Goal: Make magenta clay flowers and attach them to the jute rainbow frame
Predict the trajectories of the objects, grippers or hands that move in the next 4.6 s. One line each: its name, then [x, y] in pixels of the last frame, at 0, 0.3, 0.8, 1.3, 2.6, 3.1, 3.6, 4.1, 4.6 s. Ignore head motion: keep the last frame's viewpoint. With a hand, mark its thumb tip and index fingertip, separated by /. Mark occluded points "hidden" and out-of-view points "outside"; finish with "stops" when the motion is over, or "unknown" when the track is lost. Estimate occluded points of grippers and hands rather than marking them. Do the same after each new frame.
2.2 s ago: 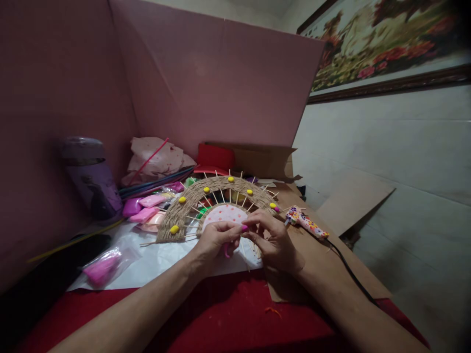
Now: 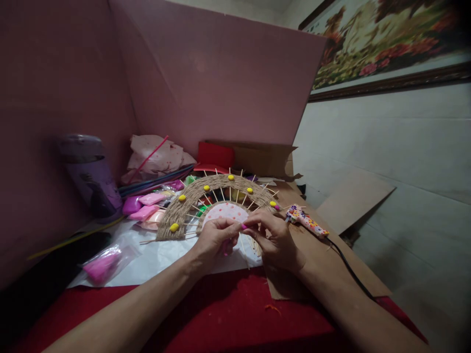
magenta clay lump: [227, 244] [227, 244] hidden hidden hidden [219, 230] [228, 232] [229, 236] [230, 240]
left hand: [244, 222]/[240, 233] [245, 224]/[241, 234] [244, 224]/[241, 233] [244, 226]/[239, 235] [243, 226]/[240, 233] [227, 217]/[229, 219] [240, 220]/[240, 219] [244, 222]/[239, 233] [241, 218]/[236, 237]

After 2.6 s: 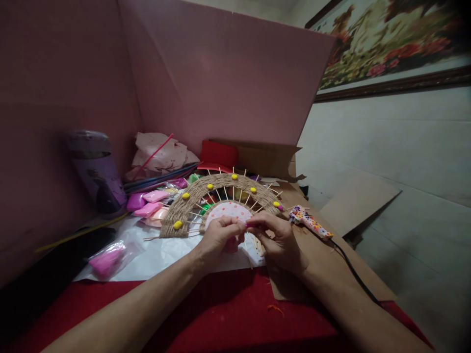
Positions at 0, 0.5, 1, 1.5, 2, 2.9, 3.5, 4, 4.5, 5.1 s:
magenta clay lump: hidden [223, 228] [232, 231] [233, 235] [234, 239] [232, 242] stops
left hand: [247, 225]/[243, 233] [230, 215]/[232, 218] [244, 219]/[244, 218] [248, 221]/[243, 232] [246, 218]/[240, 236] [247, 220]/[240, 237] [248, 219]/[240, 234] [245, 217]/[240, 236] [248, 221]/[240, 236] [248, 220]/[240, 233]

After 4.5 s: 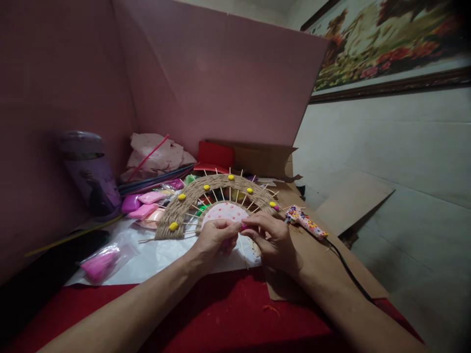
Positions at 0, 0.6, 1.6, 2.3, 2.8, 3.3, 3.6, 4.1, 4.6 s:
small magenta clay petal: [244, 227] [243, 226] [241, 225] [242, 225] [263, 203] [276, 196] [277, 199] stops
left hand: [244, 222]/[236, 237] [243, 221]/[236, 234] [243, 220]/[235, 235] [242, 220]/[237, 234] [244, 222]/[244, 228] [260, 229]/[265, 229] [257, 221]/[258, 220] [251, 221]/[252, 222] [252, 222]/[253, 223]
right hand: [245, 231]/[242, 227] [245, 231]/[244, 227] [246, 229]/[244, 226] [246, 228]/[244, 227] [265, 205]/[263, 205] [281, 196]/[280, 198] [279, 198]/[277, 199] [280, 200]/[278, 202] [279, 202]/[277, 204]

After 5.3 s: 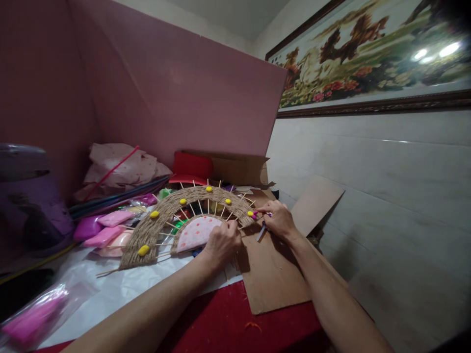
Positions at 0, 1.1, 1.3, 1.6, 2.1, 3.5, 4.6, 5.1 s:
right hand: [264, 212]/[255, 212] [259, 215]/[251, 213] [263, 208]/[257, 206] [258, 205]/[255, 207] [255, 206]/[253, 207] [253, 206]/[255, 209] [254, 212]/[254, 212] [257, 210]/[255, 212]

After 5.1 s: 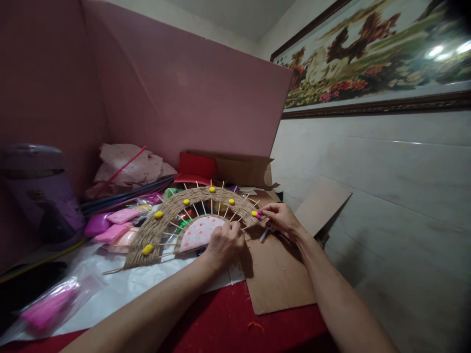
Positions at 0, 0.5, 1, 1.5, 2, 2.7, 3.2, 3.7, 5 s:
left hand: [236, 234]/[236, 235] [236, 234]/[237, 235] [236, 234]/[237, 236] [237, 234]/[236, 237] [237, 234]/[237, 237] [236, 213]/[238, 219] [231, 201]/[240, 209] [242, 220]/[242, 227] [234, 228]/[232, 225]
right hand: [261, 211]/[259, 213] [271, 219]/[258, 211] [270, 218]/[257, 211] [261, 209]/[257, 210] [258, 210]/[257, 212] [259, 208]/[255, 209] [237, 231]/[233, 223] [242, 225]/[239, 227] [236, 233]/[232, 232]

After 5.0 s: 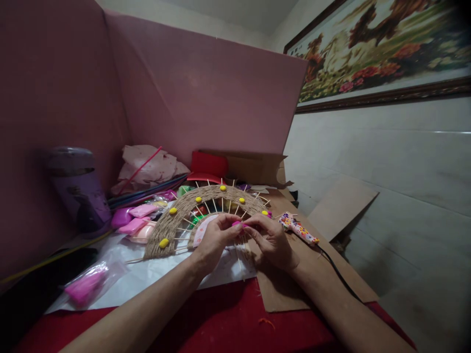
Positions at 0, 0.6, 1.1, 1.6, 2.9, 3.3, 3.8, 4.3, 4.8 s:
magenta clay lump: [238, 227] [237, 231] [236, 229] [232, 227] hidden [225, 231] [229, 234] stops
left hand: [244, 224]/[243, 221] [240, 217]/[244, 228] [245, 229]/[242, 226] [243, 230]/[240, 225] [246, 225]/[242, 234] [235, 221]/[232, 223] [238, 222]/[237, 229] [236, 221]/[234, 228] [238, 232]/[240, 223]

